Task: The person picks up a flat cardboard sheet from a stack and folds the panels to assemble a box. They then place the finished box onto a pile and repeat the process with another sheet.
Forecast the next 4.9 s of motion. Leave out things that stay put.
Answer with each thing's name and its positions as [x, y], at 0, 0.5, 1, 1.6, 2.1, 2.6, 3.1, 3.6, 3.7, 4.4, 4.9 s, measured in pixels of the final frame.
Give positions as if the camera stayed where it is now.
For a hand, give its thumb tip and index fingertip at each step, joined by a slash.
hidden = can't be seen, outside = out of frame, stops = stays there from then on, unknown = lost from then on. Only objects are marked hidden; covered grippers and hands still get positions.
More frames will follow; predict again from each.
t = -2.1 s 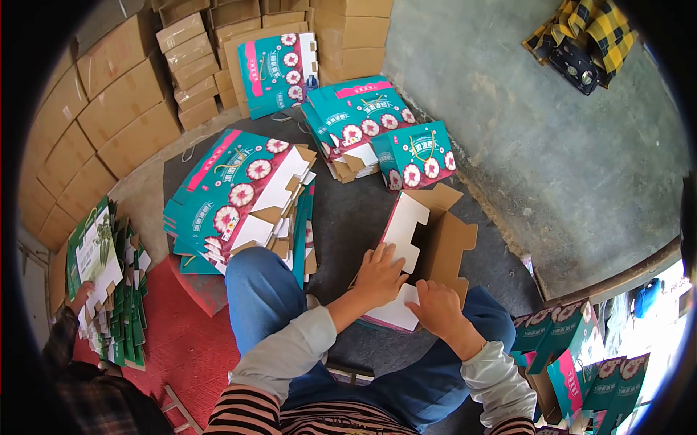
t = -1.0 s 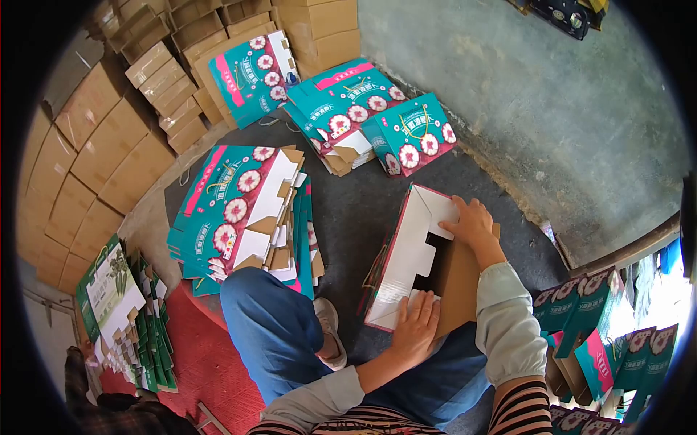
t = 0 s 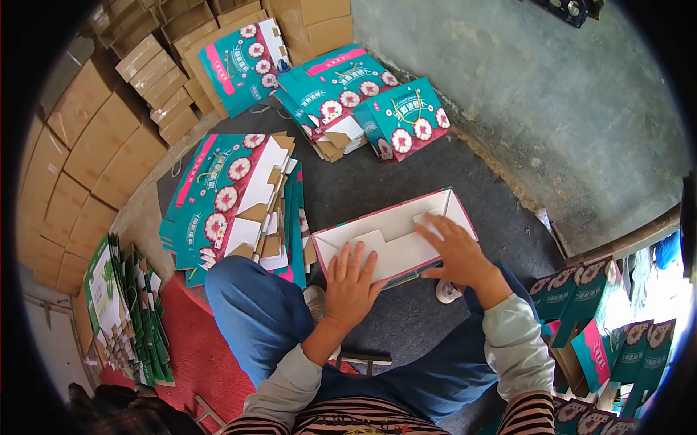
teal and pink cardboard gift box: [394, 239] [394, 241] [393, 245] [393, 191] [386, 246] [384, 265] [385, 266] [392, 267] [391, 267] [395, 269] [405, 250]
left hand: [379, 281]/[371, 254] [383, 289]/[376, 264] [301, 236]/[316, 254] [297, 245]/[306, 233] [305, 276]/[313, 271] [331, 274]/[309, 259] [342, 278]/[305, 258] [336, 280]/[318, 264] [337, 280]/[319, 265] [340, 273]/[328, 260] [343, 245]/[328, 234]
right hand: [429, 264]/[422, 226] [425, 273]/[415, 246] [466, 200]/[464, 207] [488, 189]/[468, 199] [453, 210]/[443, 213] [430, 232]/[435, 226] [437, 203]/[440, 214] [428, 236]/[437, 213] [427, 239]/[435, 214] [428, 246]/[431, 218] [443, 242]/[447, 218]

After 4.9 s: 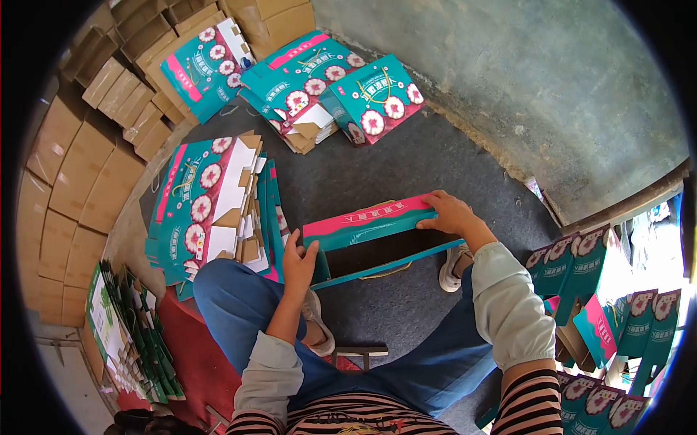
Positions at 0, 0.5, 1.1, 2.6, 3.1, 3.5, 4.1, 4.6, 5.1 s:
teal and pink cardboard gift box: [381, 239] [376, 236] [376, 238] [378, 234] [622, 230] [620, 301] [621, 293] [625, 285] [625, 285]
left hand: [315, 242]/[300, 232] [314, 254]/[303, 241] [327, 253]/[308, 227] [331, 245]/[324, 244] [591, 265]/[595, 208] [604, 315]/[618, 286] [602, 330]/[617, 298] [397, 237]/[410, 204] [234, 201]/[221, 165]
right hand: [421, 227]/[425, 200] [418, 227]/[421, 197] [415, 229]/[412, 194] [430, 214]/[450, 209] [636, 322]/[643, 314] [620, 371]/[620, 368] [608, 385]/[608, 383] [544, 328]/[551, 312] [418, 267]/[421, 258]

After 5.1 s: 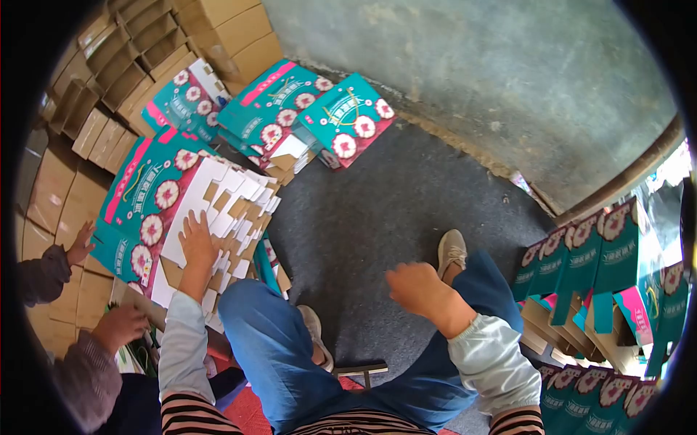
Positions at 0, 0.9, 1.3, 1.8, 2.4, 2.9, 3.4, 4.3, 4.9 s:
teal and pink cardboard gift box: [172, 215] [172, 215] [172, 215] [172, 215] [172, 215] [159, 223] [320, 190] [405, 299] [409, 284]
left hand: [219, 243]/[202, 212] [191, 242]/[166, 228] [185, 268]/[159, 252] [169, 261]/[160, 262] [168, 250]/[160, 250] [122, 260]/[122, 253] [176, 286]/[182, 269] [366, 335]/[347, 299] [349, 334]/[346, 306]
right hand: [389, 290]/[391, 280] [348, 298]/[348, 281] [349, 300]/[348, 281] [348, 303]/[351, 291] [363, 294]/[367, 280] unknown

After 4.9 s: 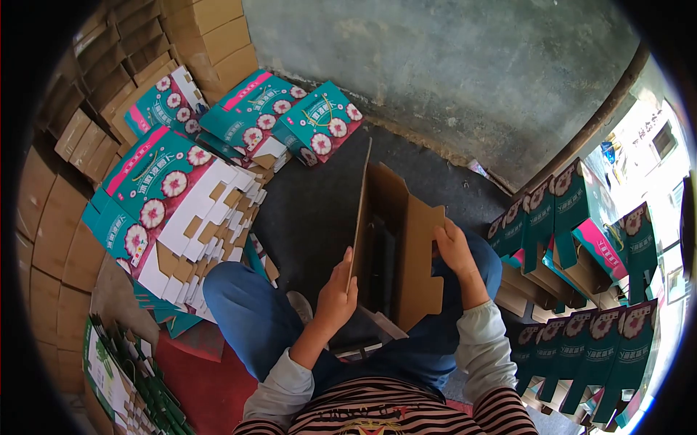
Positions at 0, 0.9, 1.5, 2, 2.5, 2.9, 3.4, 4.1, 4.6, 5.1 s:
teal and pink cardboard gift box: [394, 245] [379, 232] [383, 230] [389, 234] [387, 231] [391, 231] [392, 236] [356, 222] stops
left hand: [356, 278]/[350, 252] [379, 302]/[375, 268] [379, 307]/[383, 271] [382, 304]/[386, 272] [381, 290]/[380, 268] [394, 298]/[404, 277] [415, 298]/[410, 268] [354, 272]/[350, 260] [357, 263]/[334, 240] [364, 272]/[349, 247]
right hand: [437, 224]/[432, 226] [409, 180]/[413, 174] [395, 160]/[390, 157] [395, 187]/[396, 182] [409, 291]/[415, 275] [403, 195]/[412, 176] [402, 185]/[398, 180] [409, 182]/[406, 193] [386, 213]/[387, 181] [390, 240]/[374, 212]

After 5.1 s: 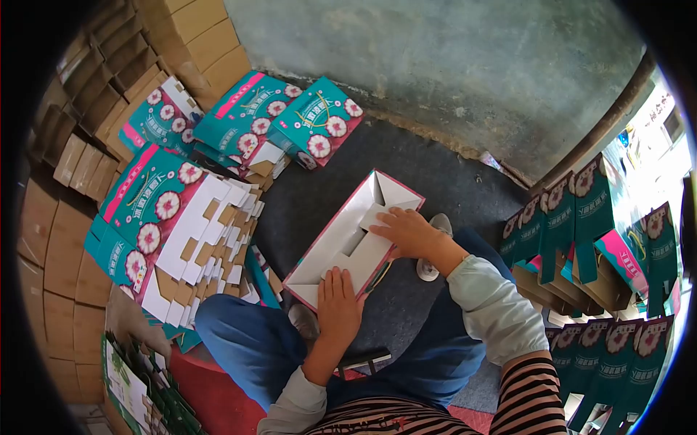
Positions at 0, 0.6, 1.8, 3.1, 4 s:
teal and pink cardboard gift box: [354, 241] [350, 246] [354, 248] [384, 260] [394, 264]
left hand: [363, 296]/[345, 271] [360, 304]/[342, 280] [292, 279]/[316, 287] [351, 332]/[338, 316] [353, 294]/[335, 287]
right hand: [391, 259]/[373, 229] [397, 237]/[389, 210] [391, 179]/[399, 179] [431, 197]/[430, 209] [433, 206]/[437, 195]

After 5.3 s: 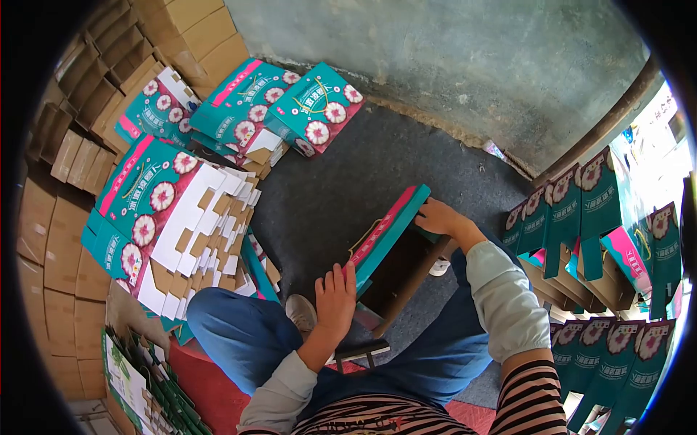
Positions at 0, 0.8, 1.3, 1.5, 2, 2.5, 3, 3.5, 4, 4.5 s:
teal and pink cardboard gift box: [394, 259] [398, 259] [386, 263] [374, 262] [374, 261] [371, 261] [373, 259] [377, 260] [377, 260] [367, 260]
left hand: [350, 296]/[349, 263] [372, 289]/[360, 250] [362, 287]/[365, 248] [352, 287]/[356, 249] [353, 287]/[357, 253] [353, 279]/[352, 248] [350, 278]/[348, 244] [352, 283]/[356, 247] [351, 283]/[359, 247] [351, 283]/[368, 252]
right hand: [416, 218]/[416, 212] [416, 206]/[430, 212] [417, 231]/[433, 202] [403, 237]/[422, 193] [402, 243]/[413, 195] [406, 235]/[416, 189] [422, 219]/[421, 189] [423, 209]/[414, 190] [424, 209]/[416, 197] [408, 227]/[407, 211]

